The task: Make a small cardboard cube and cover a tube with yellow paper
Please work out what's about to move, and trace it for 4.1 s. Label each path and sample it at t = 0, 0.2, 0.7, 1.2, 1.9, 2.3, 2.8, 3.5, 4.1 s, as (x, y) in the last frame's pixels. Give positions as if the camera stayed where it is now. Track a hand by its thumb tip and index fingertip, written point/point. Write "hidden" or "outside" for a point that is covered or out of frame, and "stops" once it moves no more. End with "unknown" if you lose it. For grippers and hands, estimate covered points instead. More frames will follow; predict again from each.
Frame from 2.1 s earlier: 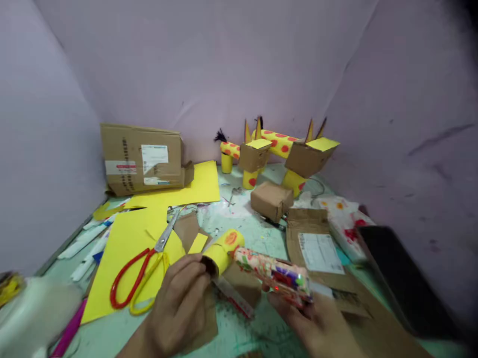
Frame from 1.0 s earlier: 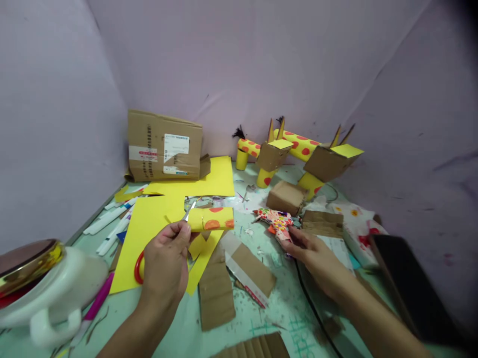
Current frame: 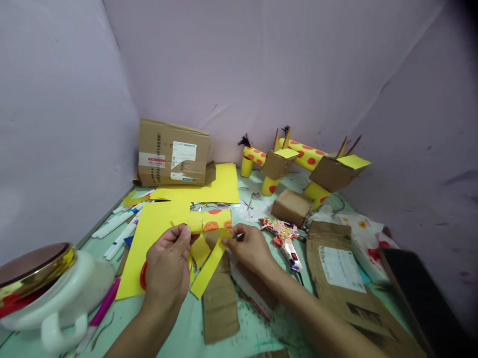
yellow paper-covered tube with orange spots: (210, 221) (214, 225) (237, 249) (247, 253) (255, 243) (258, 251) (260, 253) (264, 250) (263, 248)
yellow paper strip: (209, 267) (237, 259) (256, 286) (254, 281) (253, 261) (250, 261) (247, 262) (247, 261) (249, 270)
left hand: (195, 226)/(188, 227) (200, 226)/(193, 230) (220, 240)/(215, 247) (224, 244)/(220, 241) (242, 270)/(244, 283) (242, 264)/(240, 276) (242, 260)/(236, 272) (240, 251)/(235, 262) (238, 270)/(237, 268)
right hand: (227, 240)/(228, 240) (245, 246)/(245, 251) (258, 271)/(261, 277) (255, 263)/(259, 271) (261, 259)/(266, 257) (269, 257)/(272, 256) (268, 259)/(279, 265) (272, 258)/(283, 261) (271, 257)/(283, 262)

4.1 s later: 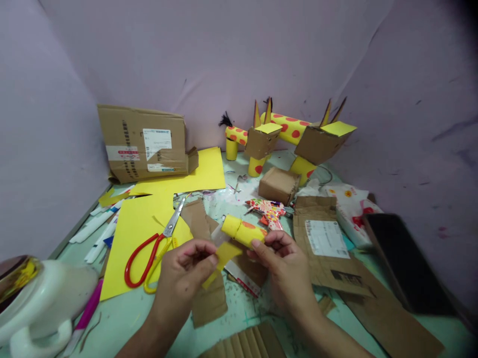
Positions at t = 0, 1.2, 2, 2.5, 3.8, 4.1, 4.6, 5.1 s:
yellow paper-covered tube with orange spots: (244, 232) (254, 229) (243, 239) (240, 240) (247, 235) (247, 236) (247, 237) (244, 239)
yellow paper strip: (220, 259) (232, 294) (227, 292) (227, 291) (229, 271) (224, 280) (225, 274) (228, 258)
left hand: (217, 257)/(216, 255) (239, 257)/(237, 272) (240, 252)/(228, 272) (239, 246)/(223, 273) (230, 245)/(223, 269) (233, 252)/(230, 264) (230, 251)/(226, 263) (224, 248)/(219, 245)
right hand: (251, 240)/(265, 242) (264, 234)/(275, 239) (254, 247)/(266, 257) (252, 249)/(264, 260) (259, 240)/(273, 249) (260, 239)/(275, 246) (262, 239)/(277, 242) (261, 238)/(273, 239)

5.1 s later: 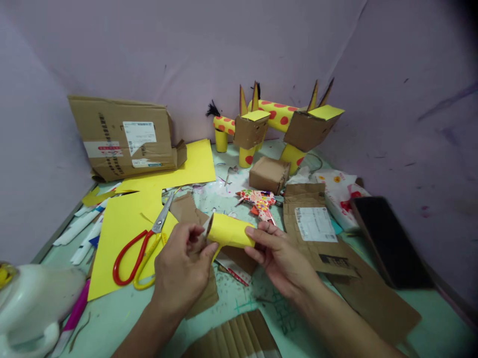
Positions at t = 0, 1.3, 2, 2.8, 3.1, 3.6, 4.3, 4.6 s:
yellow paper-covered tube with orange spots: (232, 231) (226, 249) (232, 250) (227, 248) (230, 245) stops
yellow paper strip: (216, 251) (205, 247) (225, 268) (214, 257) (218, 247) stops
left hand: (212, 241)/(207, 238) (206, 244)/(217, 238) (210, 266)/(231, 263) (210, 248)/(220, 248) (215, 257)/(227, 259) (218, 260)/(220, 252) (211, 259)/(221, 261) (215, 264)/(226, 261)
right hand: (247, 228)/(260, 228) (226, 250)/(228, 233) (228, 242)/(228, 239) (226, 245)/(232, 234) (229, 238)/(236, 235) (230, 235)/(239, 233) (229, 235)/(237, 234) (231, 233)/(241, 231)

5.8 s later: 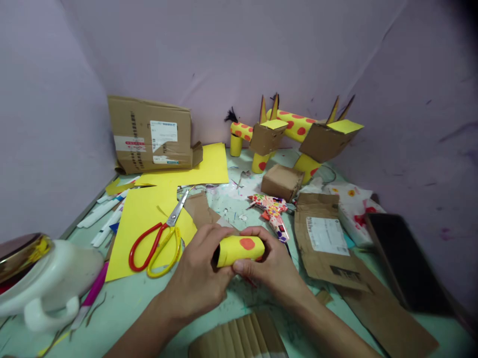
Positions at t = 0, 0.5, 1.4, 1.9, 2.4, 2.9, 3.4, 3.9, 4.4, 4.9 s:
yellow paper-covered tube with orange spots: (239, 250) (234, 253) (258, 260) (237, 249) (254, 277) (249, 269) (241, 249) (225, 242) (228, 248) (229, 251)
left hand: (229, 259)/(236, 233) (236, 268)/(238, 238) (224, 251)/(230, 234) (245, 270)/(236, 230) unknown
right hand: (234, 266)/(242, 238) (228, 287)/(231, 229) (241, 261)/(252, 249) (255, 288)/(242, 224) (253, 307)/(242, 251) (261, 251)/(249, 225) (246, 246)/(250, 229) (251, 239)/(250, 235) (236, 260)/(236, 256) (232, 266)/(222, 254)

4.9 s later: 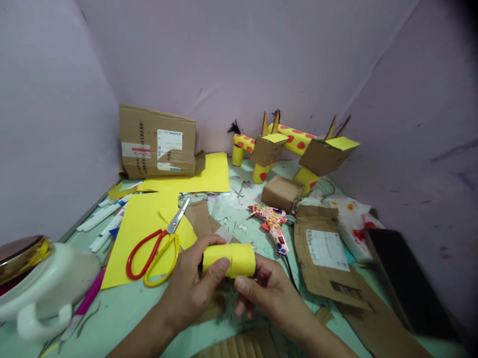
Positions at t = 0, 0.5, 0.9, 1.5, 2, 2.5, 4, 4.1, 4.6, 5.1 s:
yellow paper-covered tube with orange spots: (229, 261) (237, 264) (240, 269) (241, 261) (238, 266) (235, 264) stops
left hand: (226, 256)/(225, 247) (234, 268)/(235, 254) (235, 273)/(241, 262) (235, 279)/(233, 241) (233, 272)/(237, 257) (229, 274)/(236, 262) (232, 265)/(228, 251) (232, 268)/(229, 251) (235, 271)/(231, 254) (231, 273)/(230, 248)
right hand: (232, 276)/(222, 264) (238, 262)/(234, 273) (238, 271)/(233, 273) (242, 265)/(236, 273) (238, 266)/(234, 274) (239, 263)/(234, 273) (239, 261)/(231, 270) (238, 262)/(232, 272) (238, 263)/(233, 278) (243, 258)/(237, 275)

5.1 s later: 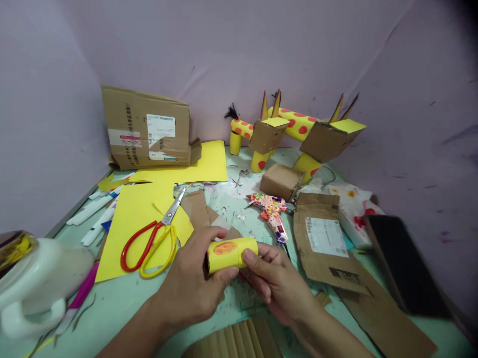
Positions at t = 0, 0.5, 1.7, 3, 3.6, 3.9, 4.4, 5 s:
yellow paper-covered tube with orange spots: (232, 255) (235, 253) (233, 249) (224, 243) (226, 248) (228, 246) (219, 242) (224, 189)
left hand: (229, 263)/(228, 238) (230, 263)/(229, 240) (228, 256)/(225, 235) (222, 255)/(217, 232) (228, 259)/(222, 235) (224, 261)/(224, 231) (218, 233)/(216, 231) (227, 195)/(218, 181)
right hand: (242, 249)/(236, 265) (239, 251)/(234, 263) (241, 249)/(233, 258) (238, 260)/(233, 242) (233, 267)/(231, 252) (234, 262)/(235, 250) (246, 246)/(252, 222) (259, 233)/(259, 215)

